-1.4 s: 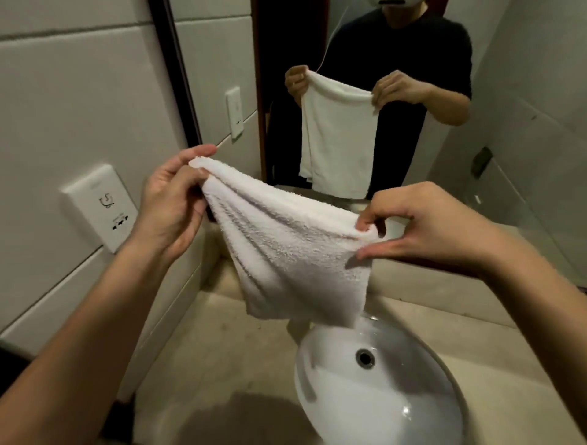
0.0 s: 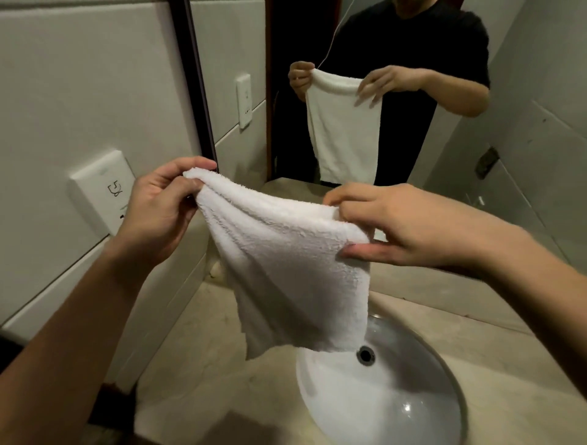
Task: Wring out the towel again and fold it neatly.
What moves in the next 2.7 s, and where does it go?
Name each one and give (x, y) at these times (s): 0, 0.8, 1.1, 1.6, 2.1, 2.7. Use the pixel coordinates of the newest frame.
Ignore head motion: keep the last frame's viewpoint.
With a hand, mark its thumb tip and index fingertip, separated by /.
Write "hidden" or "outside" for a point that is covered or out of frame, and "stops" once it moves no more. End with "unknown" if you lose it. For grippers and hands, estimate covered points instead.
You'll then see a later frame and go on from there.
white towel: (293, 264) (287, 246) (267, 248) (249, 251) (253, 309) (259, 302)
left hand: (200, 183)/(217, 169) (202, 184)/(214, 175) (192, 194)/(205, 180) (188, 244)/(198, 238) (215, 290)/(220, 280) (262, 317)/(255, 292)
right hand: (339, 251)/(351, 236) (329, 217)/(355, 212) (310, 221)/(327, 211) (293, 263)/(296, 257) (287, 305)/(286, 300) (267, 322)/(276, 304)

